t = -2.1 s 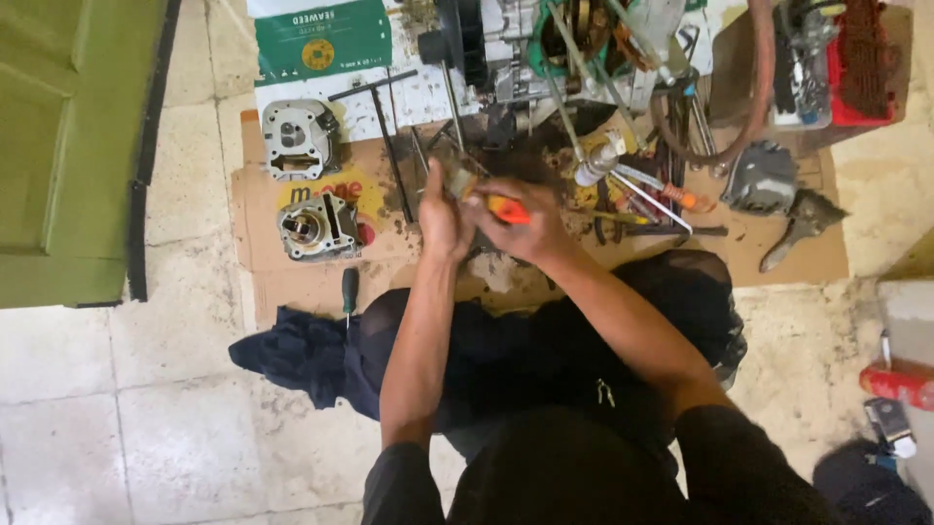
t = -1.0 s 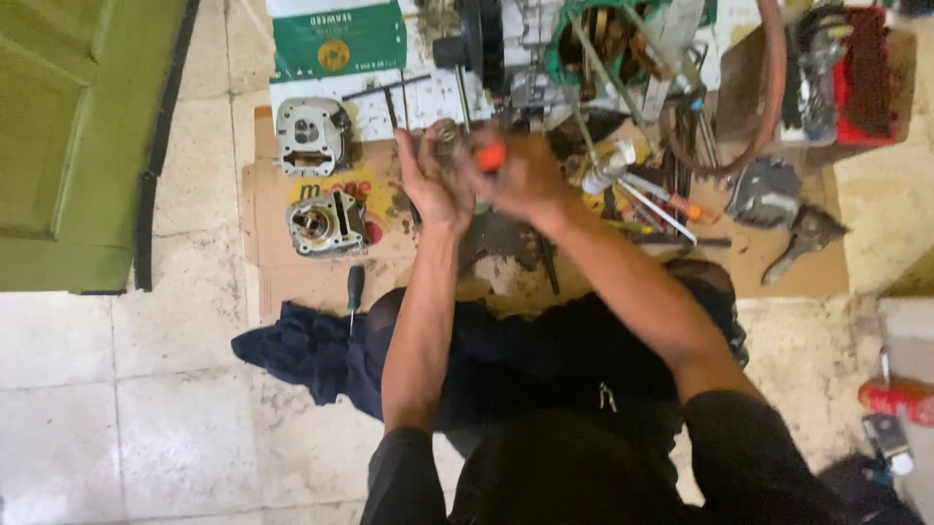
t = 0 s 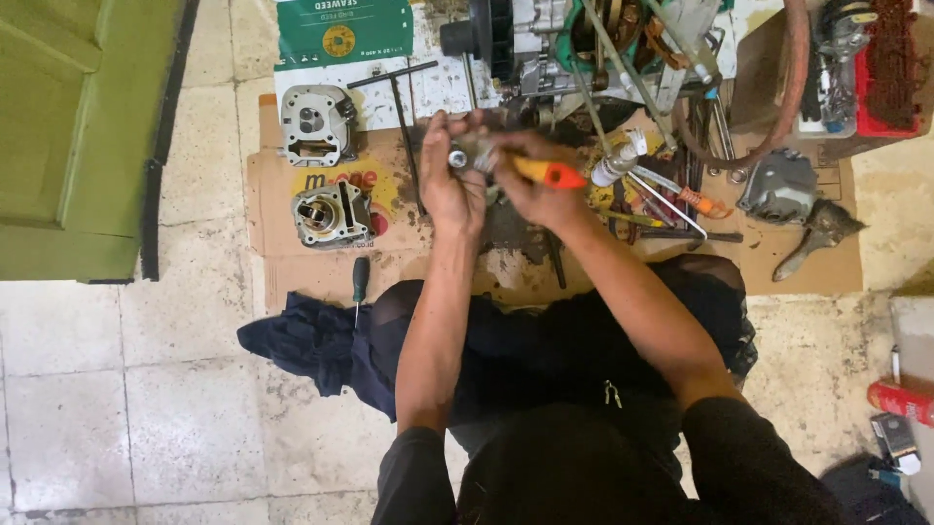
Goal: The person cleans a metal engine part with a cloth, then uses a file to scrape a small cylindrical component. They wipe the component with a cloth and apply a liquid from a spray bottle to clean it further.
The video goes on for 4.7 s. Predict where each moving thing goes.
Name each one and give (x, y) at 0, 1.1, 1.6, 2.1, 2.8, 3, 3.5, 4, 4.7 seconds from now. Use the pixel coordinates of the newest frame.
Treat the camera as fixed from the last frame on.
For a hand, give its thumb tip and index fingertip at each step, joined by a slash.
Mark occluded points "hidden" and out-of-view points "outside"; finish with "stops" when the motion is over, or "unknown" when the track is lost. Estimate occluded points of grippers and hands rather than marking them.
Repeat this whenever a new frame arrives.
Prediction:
small grey metal engine part: (460, 157) (460, 161) (468, 161) (465, 176) (475, 167) (473, 166) (454, 170) (460, 174) (460, 189)
brush with yellow and orange handle: (525, 168) (520, 170) (514, 168) (502, 202) (523, 155) (523, 137) (503, 154) (510, 154) (492, 165)
left hand: (440, 134)/(445, 116) (443, 129)/(470, 126) (436, 128)/(482, 136) (441, 150)/(482, 157) (454, 138)/(477, 136) (455, 132)/(467, 135) (423, 134)/(474, 158) (428, 131)/(462, 141) (462, 138)/(461, 132)
right hand: (491, 168)/(486, 150) (492, 168)/(485, 162) (475, 171)/(477, 171) (490, 195)/(492, 192) (487, 167)/(490, 164) (482, 156)/(485, 150) (481, 168)/(481, 148) (480, 165)/(487, 162) (472, 168)/(484, 163)

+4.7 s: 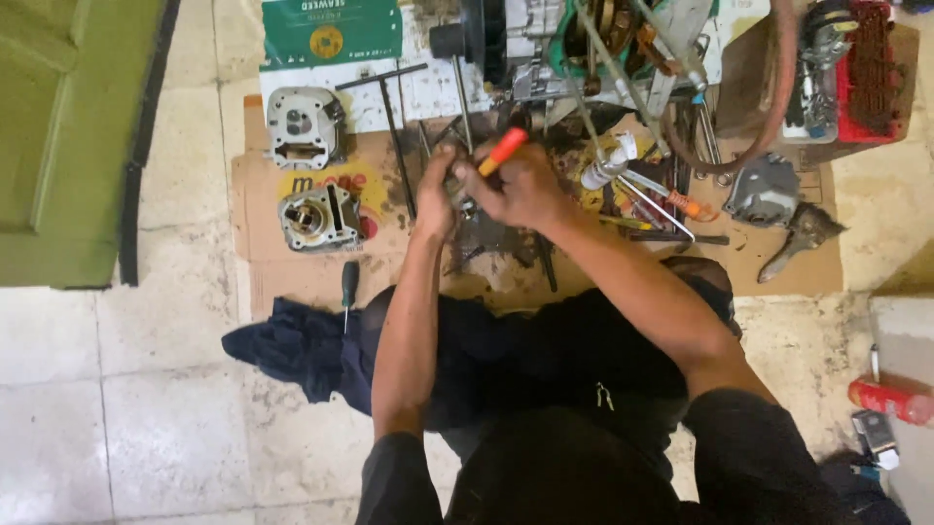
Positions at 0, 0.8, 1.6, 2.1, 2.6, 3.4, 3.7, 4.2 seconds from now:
small grey metal engine part: (455, 185) (465, 194) (458, 181) (454, 178) (460, 189) (469, 187) (469, 199) (472, 198)
brush with yellow and orange handle: (490, 162) (515, 148) (506, 162) (499, 166) (500, 160) (520, 164) (537, 169) (502, 163)
left hand: (458, 134)/(457, 128) (452, 138)/(465, 155) (427, 141)/(463, 162) (442, 152)/(471, 176) (453, 175)/(489, 153) (480, 192)/(454, 124) (514, 218)/(442, 126) (503, 197)/(434, 125)
right hand: (470, 165)/(482, 160) (488, 150)/(496, 149) (483, 177)/(484, 174) (468, 176)/(477, 174) (471, 179)/(477, 181) (501, 170)/(504, 168) (507, 168)/(508, 168) (476, 168)/(485, 165)

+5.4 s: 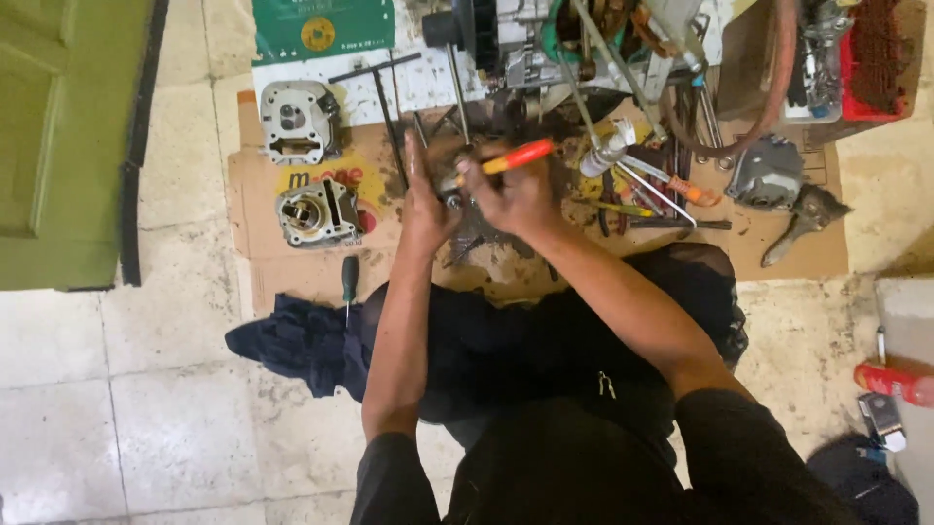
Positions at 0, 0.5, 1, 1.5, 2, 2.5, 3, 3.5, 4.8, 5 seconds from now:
small grey metal engine part: (451, 195) (416, 178) (423, 154) (431, 157) (425, 181) (428, 182) (441, 182) (459, 181) (462, 159) (464, 163)
brush with yellow and orange handle: (493, 166) (520, 151) (484, 198) (492, 181) (510, 157) (487, 197) (491, 192) (532, 188) (617, 227) (617, 227)
white spray can: (607, 150) (607, 150) (607, 150) (607, 150) (607, 150) (607, 150) (607, 150) (607, 150) (557, 218) (524, 220)
left hand: (482, 166)/(411, 119) (446, 161)/(418, 130) (439, 140)/(442, 132) (443, 155)/(442, 138) (393, 150)/(431, 159) (427, 173)/(430, 167) (431, 178)/(439, 163) (449, 162)/(463, 156) (453, 149)/(467, 133) (455, 149)/(469, 133)
right hand: (462, 162)/(471, 162) (487, 149)/(490, 147) (458, 189)/(462, 182) (468, 173)/(473, 176) (485, 151)/(490, 128) (449, 227)/(459, 214) (463, 205)/(470, 207) (509, 191)/(512, 180) (549, 196)/(540, 156) (507, 191)/(496, 154)

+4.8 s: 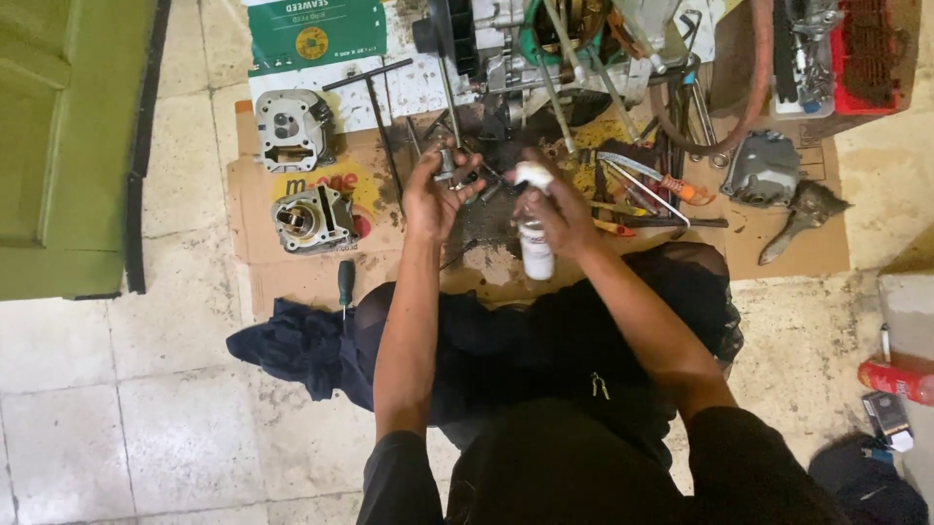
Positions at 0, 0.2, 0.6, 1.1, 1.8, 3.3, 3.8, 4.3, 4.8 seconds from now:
small grey metal engine part: (447, 165) (449, 169) (446, 149) (428, 155) (442, 146) (440, 146) (438, 146) (434, 148) (441, 144)
white spray can: (534, 223) (500, 225) (495, 215) (491, 218) (489, 207) (490, 204) (493, 205) (488, 202) (486, 198)
left hand: (436, 156)/(450, 139) (438, 156)/(452, 139) (450, 162)/(454, 133) (449, 145)/(434, 128) (453, 152)/(441, 125) (421, 120)/(443, 120) (430, 128)/(438, 129) (418, 141)/(430, 117) (421, 137)/(436, 142)
right hand: (531, 200)/(521, 160) (488, 196)/(476, 159) (474, 181)/(457, 156) (467, 182)/(446, 157) (465, 172)/(452, 151) (461, 166)/(443, 141) (466, 166)/(449, 144) (457, 167)/(442, 143) (461, 162)/(446, 134)

